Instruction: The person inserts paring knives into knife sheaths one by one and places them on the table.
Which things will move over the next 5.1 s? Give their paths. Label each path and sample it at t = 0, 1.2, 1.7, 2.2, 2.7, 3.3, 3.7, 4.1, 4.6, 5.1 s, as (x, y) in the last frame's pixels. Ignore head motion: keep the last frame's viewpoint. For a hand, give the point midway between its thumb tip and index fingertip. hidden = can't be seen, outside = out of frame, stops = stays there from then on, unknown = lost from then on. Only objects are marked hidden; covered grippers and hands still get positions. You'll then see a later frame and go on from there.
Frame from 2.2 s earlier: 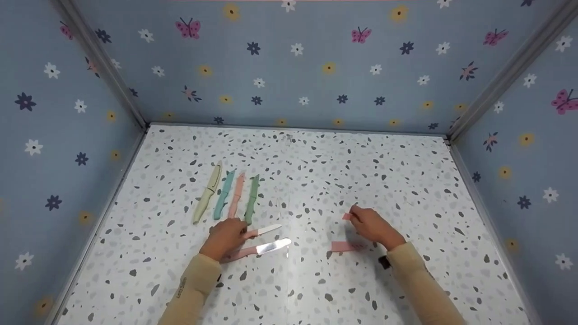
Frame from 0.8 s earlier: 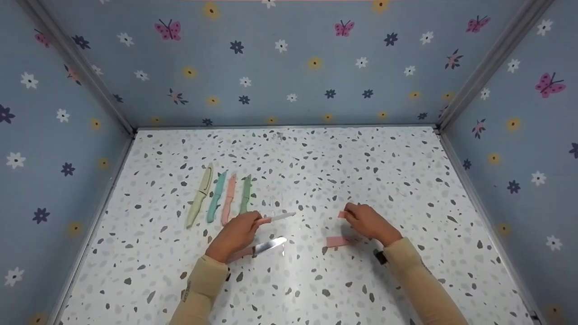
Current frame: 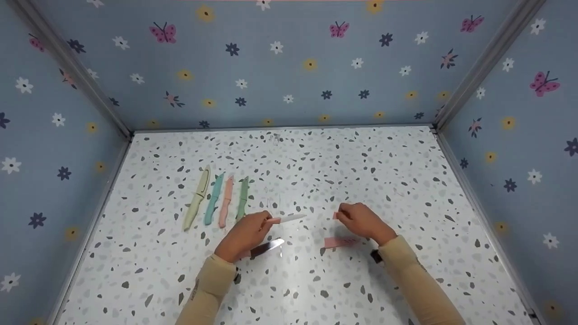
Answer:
small peach-handled paring knife: (277, 220) (291, 222) (291, 224) (291, 226) stops
narrow peach knife sheath: (344, 216) (333, 217) (330, 220) (328, 223) (325, 224) (323, 225) stops
left hand: (267, 221) (280, 223) (280, 224) (280, 226) (282, 227) stops
right hand: (331, 213) (318, 216) (314, 218) (312, 221) (310, 221) (308, 223) (306, 224) stops

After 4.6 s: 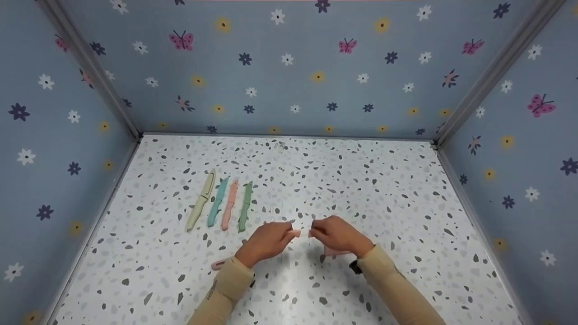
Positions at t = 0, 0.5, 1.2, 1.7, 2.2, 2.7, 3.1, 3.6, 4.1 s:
small peach-handled paring knife: (297, 233) (298, 233) (298, 232) (299, 233) (298, 231) (277, 218) (264, 207) (259, 202) (261, 203)
narrow peach knife sheath: (322, 232) (320, 232) (317, 231) (315, 232) (314, 230) (295, 212) (277, 198) (269, 194) (268, 194)
left hand: (287, 232) (288, 232) (288, 232) (290, 232) (287, 230) (268, 218) (256, 206) (251, 200) (255, 201)
right hand: (306, 230) (305, 229) (303, 228) (301, 229) (305, 227) (322, 224) (331, 228) (333, 230) (334, 232)

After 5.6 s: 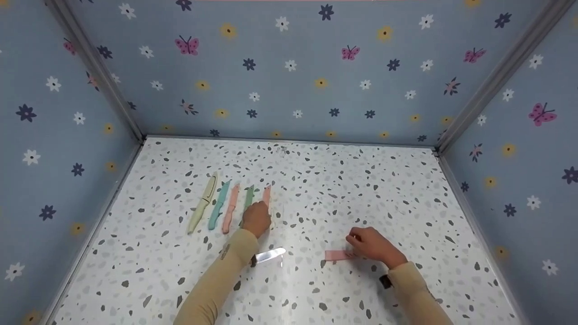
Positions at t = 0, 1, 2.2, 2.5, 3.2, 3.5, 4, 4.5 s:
pink-handled wide-blade knife: (254, 260) (254, 260) (249, 259) (249, 260) (248, 260) (248, 260) (250, 259) (264, 247)
wide pink knife sheath: (342, 255) (342, 255) (341, 254) (341, 254) (346, 241) stops
left hand: (260, 206) (239, 238) (234, 249) (233, 251) (236, 258) (236, 257) (239, 257) (251, 244)
right hand: (341, 237) (341, 237) (335, 251) (334, 250) (339, 238) (340, 237) (338, 237) (335, 236)

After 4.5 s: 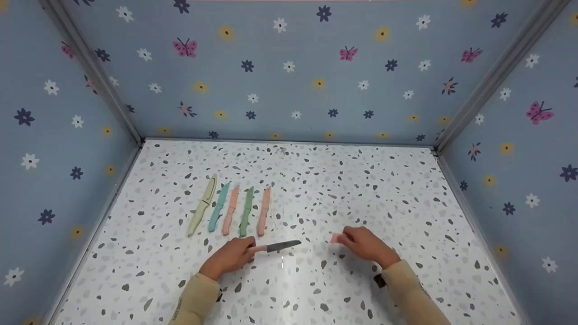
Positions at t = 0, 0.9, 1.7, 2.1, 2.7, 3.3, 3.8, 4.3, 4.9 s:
pink-handled wide-blade knife: (265, 248) (286, 237) (285, 238) (286, 237) (287, 238) (290, 238) (294, 238) stops
wide pink knife sheath: (346, 238) (340, 232) (340, 233) (340, 232) (339, 232) (339, 233) (335, 235) stops
left hand: (251, 246) (274, 237) (274, 237) (274, 236) (276, 236) (278, 236) (282, 237) (285, 239) (286, 240)
right hand: (336, 236) (329, 230) (328, 231) (328, 230) (327, 230) (324, 231) (321, 233) (320, 234) (316, 236)

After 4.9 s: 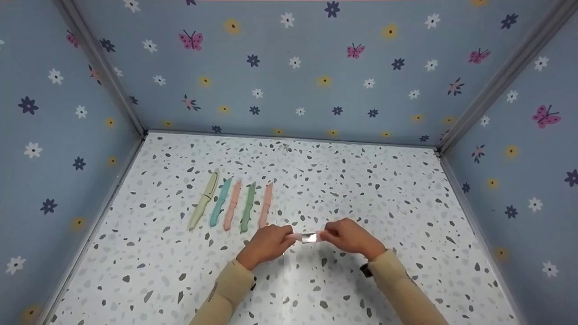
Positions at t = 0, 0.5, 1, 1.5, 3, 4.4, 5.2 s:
pink-handled wide-blade knife: (299, 237) (299, 236) (300, 234) (300, 233) (300, 233) (278, 214) (277, 209)
wide pink knife sheath: (333, 235) (331, 235) (330, 233) (327, 233) (320, 232) (293, 206) (286, 200)
left hand: (288, 236) (287, 235) (288, 233) (289, 232) (290, 232) (268, 212) (267, 206)
right hand: (318, 233) (315, 232) (313, 231) (311, 231) (308, 230) (328, 233) (334, 233)

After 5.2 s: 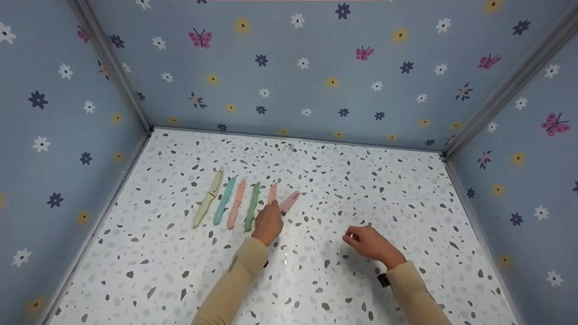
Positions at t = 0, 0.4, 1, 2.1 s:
left hand: (272, 206) (273, 213) (282, 212) (282, 209)
right hand: (338, 235) (338, 238) (344, 241) (348, 242)

